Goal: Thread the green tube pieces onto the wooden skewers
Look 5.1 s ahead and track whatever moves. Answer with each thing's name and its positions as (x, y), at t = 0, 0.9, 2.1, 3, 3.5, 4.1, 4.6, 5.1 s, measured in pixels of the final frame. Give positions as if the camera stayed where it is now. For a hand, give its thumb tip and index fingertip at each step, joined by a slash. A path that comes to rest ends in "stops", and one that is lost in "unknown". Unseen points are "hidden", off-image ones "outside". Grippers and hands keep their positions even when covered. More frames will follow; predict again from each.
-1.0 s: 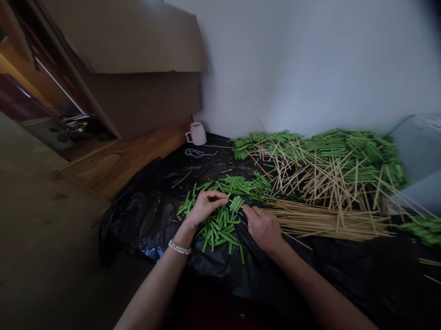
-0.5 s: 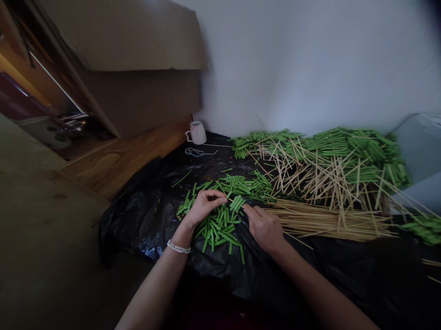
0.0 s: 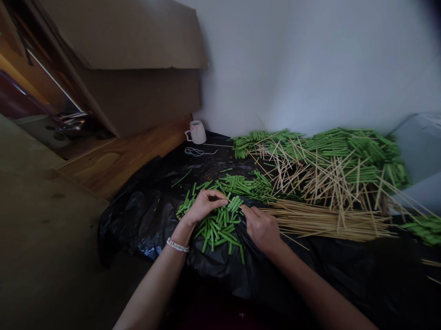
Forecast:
wooden skewer with green pieces: (247, 211) (248, 209) (250, 207) (249, 208) (248, 209) (248, 209) (234, 193) (241, 179)
green tube piece: hidden hidden (230, 194) (228, 195) (230, 198) (232, 200) (212, 178) (206, 170)
left hand: (229, 203)/(227, 201) (216, 198)/(216, 196) (230, 196)/(230, 193) (228, 196)/(228, 193) (230, 199)/(229, 196) (232, 200)/(231, 187) (212, 184)/(212, 184) (203, 180)/(205, 178)
right hand: (248, 214)/(240, 207) (251, 213)/(243, 205) (252, 211)/(244, 203) (253, 212)/(244, 203) (253, 213)/(243, 205) (251, 212)/(242, 205) (253, 208)/(246, 200) (279, 195)/(271, 190)

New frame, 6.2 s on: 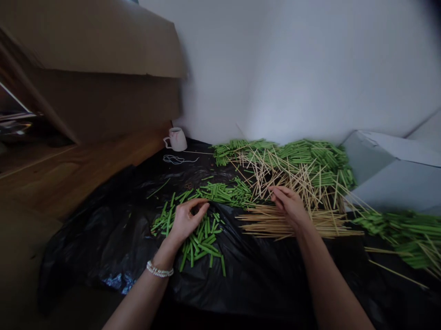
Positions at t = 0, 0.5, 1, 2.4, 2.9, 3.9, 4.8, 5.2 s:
wooden skewer: hidden hidden (267, 217) (248, 222) (235, 209) stops
left hand: (208, 207)/(210, 202) (209, 206)/(211, 203) (210, 208)/(212, 206) (222, 222)/(225, 220) (206, 209)/(209, 211) (183, 196)/(186, 191) (206, 213)/(208, 197) (211, 251)/(221, 224)
right hand: (273, 190)/(268, 189) (255, 214)/(253, 216) (252, 215)/(252, 220) (228, 225)/(224, 226) (241, 214)/(236, 207) stops

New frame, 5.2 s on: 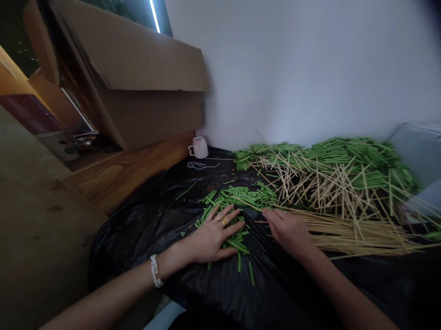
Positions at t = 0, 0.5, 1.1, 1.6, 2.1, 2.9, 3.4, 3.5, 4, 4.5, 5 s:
wooden skewer: (258, 210) (263, 202) (269, 206) (264, 208) (264, 213) (266, 212) (266, 213) (266, 212) (267, 213) stops
green tube piece: hidden hidden (249, 227) (236, 186) (241, 198) (244, 197) stops
left hand: (237, 253)/(246, 225) (234, 193)/(235, 195) (246, 227)/(245, 225) (236, 189)/(232, 191) (244, 197)/(242, 197) (245, 202)/(244, 200) (244, 201)/(244, 200) (244, 201)/(244, 200) (245, 202)/(243, 198) (246, 204)/(243, 200) (245, 205)/(246, 206)
right hand: (269, 217)/(263, 211) (277, 212)/(268, 202) (276, 212)/(268, 204) (272, 216)/(262, 205) (269, 218)/(259, 209) (271, 217)/(261, 206) (270, 217)/(260, 207) (271, 217)/(261, 207) (269, 217)/(261, 207) stops

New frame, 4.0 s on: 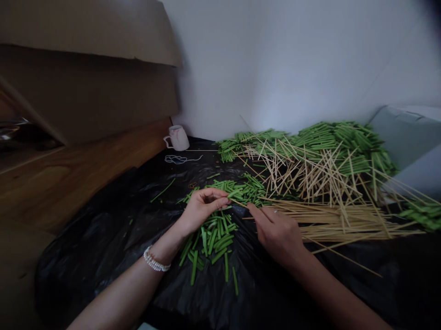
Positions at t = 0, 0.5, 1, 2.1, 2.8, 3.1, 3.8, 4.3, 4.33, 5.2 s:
green tube piece: (231, 194) (230, 197) (231, 197) (231, 199) (232, 202) (244, 204) (245, 206) stops
left hand: (230, 201)/(229, 196) (232, 204)/(228, 198) (230, 205)/(231, 205) (232, 205)/(231, 207) (233, 207)/(230, 206) (229, 201)/(229, 196) (224, 201)/(224, 200) (221, 194)/(221, 193) stops
right hand: (258, 216)/(248, 205) (256, 217)/(246, 206) (256, 218)/(246, 207) (248, 217)/(241, 209) (247, 218)/(239, 209) (256, 213)/(248, 203) (256, 214)/(249, 206) (256, 217)/(247, 207) stops

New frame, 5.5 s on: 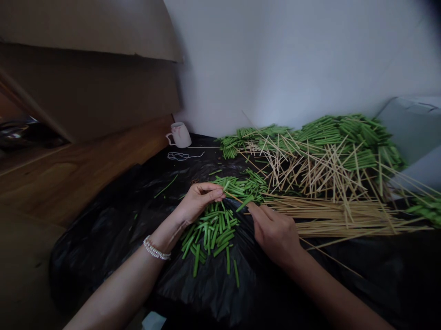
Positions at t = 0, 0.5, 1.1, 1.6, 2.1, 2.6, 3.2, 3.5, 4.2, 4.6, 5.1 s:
green tube piece: (225, 188) (227, 192) (236, 203) (244, 200) (242, 201) stops
green tube piece: hidden hidden hidden hidden hidden (218, 198) (221, 191) (222, 191) (223, 189) stops
left hand: (224, 193)/(224, 191) (227, 197)/(226, 196) (236, 207)/(235, 205) (214, 195)/(216, 197) (218, 207)/(227, 197) (213, 198)/(224, 195) (222, 189)/(220, 191) (221, 191)/(219, 190) (222, 191)/(225, 189) (222, 193)/(226, 191) (225, 195)/(226, 193)

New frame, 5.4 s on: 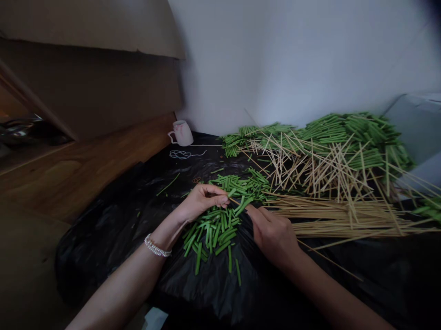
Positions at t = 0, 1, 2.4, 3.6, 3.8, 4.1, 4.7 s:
wooden skewer: (251, 211) (254, 202) (253, 207) (252, 210) stops
green tube piece: (243, 206) (249, 199) (246, 203) (244, 205) stops
green tube piece: (240, 204) (246, 198) (244, 201) (242, 203) stops
green tube piece: (230, 193) (243, 196) (241, 200) (239, 202) stops
green tube piece: hidden hidden (226, 186) (228, 191) (230, 191) (230, 193) (230, 195)
left hand: (229, 199)/(228, 198) (230, 200)/(231, 199) (225, 190)/(227, 186) (228, 196)/(228, 191) (229, 196)/(230, 190) (230, 196)/(229, 197) (230, 200)/(230, 199)

